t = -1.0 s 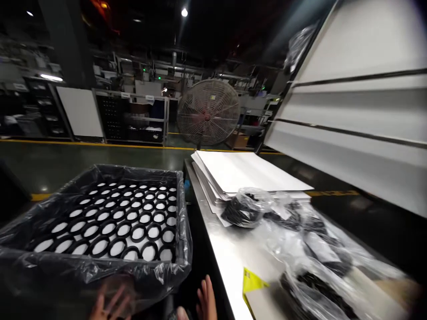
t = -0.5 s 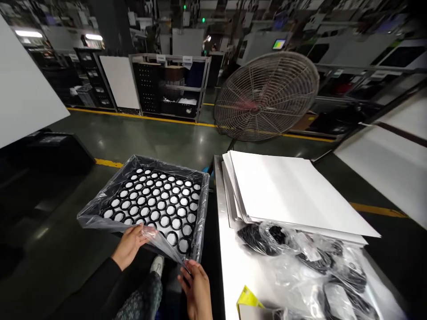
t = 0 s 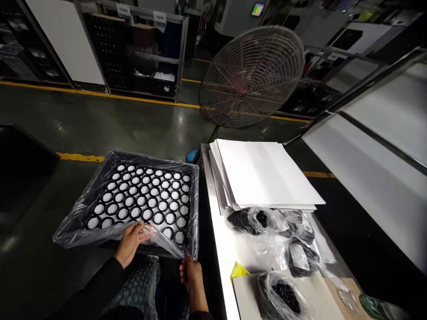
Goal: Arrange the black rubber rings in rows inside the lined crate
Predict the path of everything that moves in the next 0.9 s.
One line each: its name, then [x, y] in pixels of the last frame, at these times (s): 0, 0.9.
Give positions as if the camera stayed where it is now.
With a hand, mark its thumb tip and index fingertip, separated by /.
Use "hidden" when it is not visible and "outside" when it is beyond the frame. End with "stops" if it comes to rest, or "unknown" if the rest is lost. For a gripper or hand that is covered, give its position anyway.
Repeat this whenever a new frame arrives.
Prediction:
left hand: [146, 221]/[147, 226] [164, 229]/[157, 217]
right hand: [188, 251]/[183, 260] [201, 241]/[200, 246]

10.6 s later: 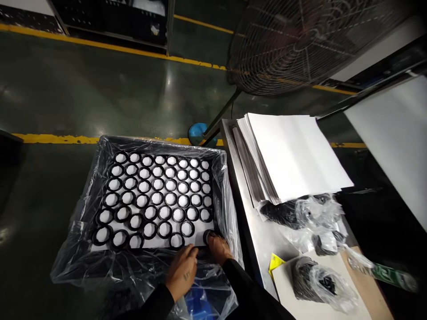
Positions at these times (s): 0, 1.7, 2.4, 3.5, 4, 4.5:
black rubber ring: [176, 241] [179, 236] [180, 233] stops
left hand: [196, 260]/[199, 249] [182, 249]/[183, 235] [182, 245]/[184, 230] [194, 254]/[192, 253] [194, 256]/[193, 250] [189, 251]/[193, 245]
right hand: [205, 243]/[208, 240] [193, 244]/[196, 242] [189, 256]/[188, 251] [198, 251]/[199, 247] [195, 250]/[196, 245] [205, 242]/[203, 242]

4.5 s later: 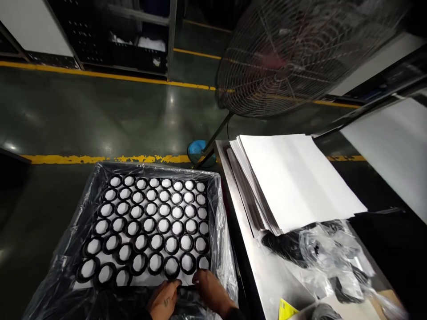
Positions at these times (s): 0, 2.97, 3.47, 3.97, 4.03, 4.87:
clear plastic crate liner: [123, 307] [147, 218] [139, 268] outside stops
dark plastic crate: [148, 233] [145, 221] [146, 228] [148, 236] stops
black rubber ring: [204, 263] [204, 263] [204, 263] [203, 261] [204, 261] [206, 273]
right hand: [196, 282]/[195, 281] [224, 186]/[221, 182] [222, 241]/[220, 243] [194, 261]/[195, 255] [194, 262]/[196, 254] [189, 279]/[186, 261]

